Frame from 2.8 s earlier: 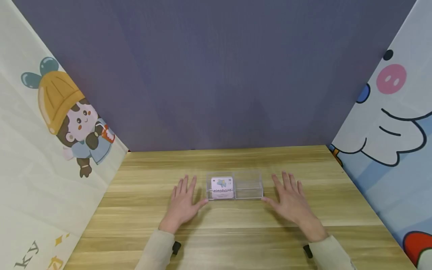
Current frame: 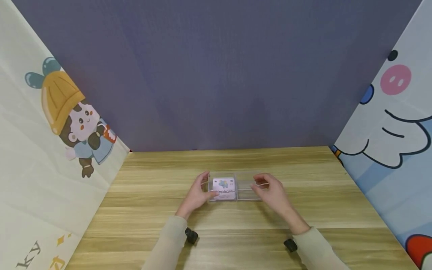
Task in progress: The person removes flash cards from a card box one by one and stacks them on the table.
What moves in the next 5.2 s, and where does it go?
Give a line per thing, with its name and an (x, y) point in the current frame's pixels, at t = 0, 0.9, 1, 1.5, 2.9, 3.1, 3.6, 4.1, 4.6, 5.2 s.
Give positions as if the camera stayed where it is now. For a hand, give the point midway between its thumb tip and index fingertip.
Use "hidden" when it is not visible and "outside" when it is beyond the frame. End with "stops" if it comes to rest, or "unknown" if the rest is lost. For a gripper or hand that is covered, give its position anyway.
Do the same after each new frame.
right hand: (255, 183) (254, 177) (253, 177) (250, 176) (241, 175) (240, 175) (237, 174) (235, 175) (233, 176) (232, 178)

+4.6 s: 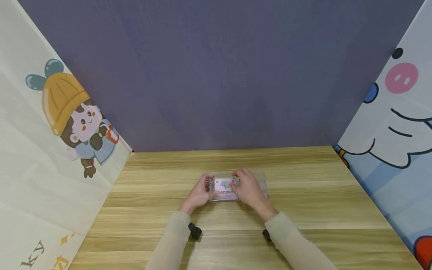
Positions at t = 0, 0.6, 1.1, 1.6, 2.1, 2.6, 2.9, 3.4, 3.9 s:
pink elephant flash card: (226, 189) (226, 189) (226, 190) (227, 188) (226, 185) (227, 182) (228, 180) stops
right hand: (232, 181) (231, 183) (232, 183) (232, 182) (232, 180) (232, 176) (233, 175) (234, 173) (236, 172)

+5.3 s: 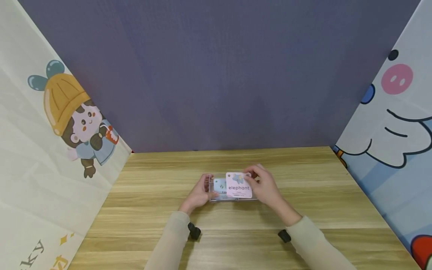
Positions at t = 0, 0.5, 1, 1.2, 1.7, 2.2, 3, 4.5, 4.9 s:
pink elephant flash card: (239, 185) (242, 190) (247, 196) (249, 199) (252, 205) (253, 209) (254, 212) (255, 218) (255, 218)
right hand: (246, 177) (250, 182) (255, 188) (257, 190) (259, 196) (260, 200) (260, 204) (260, 210) (260, 210)

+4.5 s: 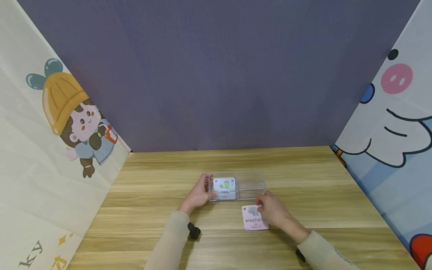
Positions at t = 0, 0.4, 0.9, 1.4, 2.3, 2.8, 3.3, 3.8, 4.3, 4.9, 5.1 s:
right hand: (260, 210) (260, 210) (261, 203) (259, 197) (250, 183) (246, 180) (243, 181) (239, 179) (237, 178) stops

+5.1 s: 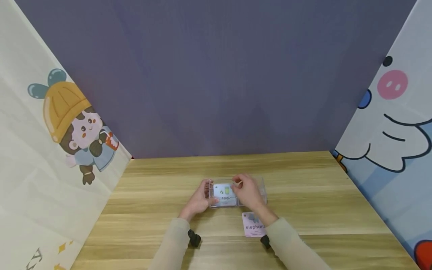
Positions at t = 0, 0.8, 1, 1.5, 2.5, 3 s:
light blue tea flash card: (225, 194) (225, 194) (225, 194) (225, 193) (230, 177) (234, 178)
right hand: (234, 185) (232, 187) (231, 188) (232, 188) (237, 171) (240, 171)

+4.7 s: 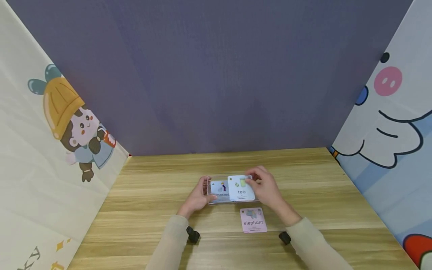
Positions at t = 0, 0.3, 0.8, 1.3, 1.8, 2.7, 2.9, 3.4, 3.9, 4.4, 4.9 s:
light blue tea flash card: (241, 188) (243, 189) (247, 191) (249, 194) (250, 200) (253, 209) (253, 211) (254, 215) (255, 217) (256, 213) (256, 213)
right hand: (247, 179) (250, 180) (254, 182) (257, 186) (257, 192) (259, 200) (260, 202) (260, 205) stops

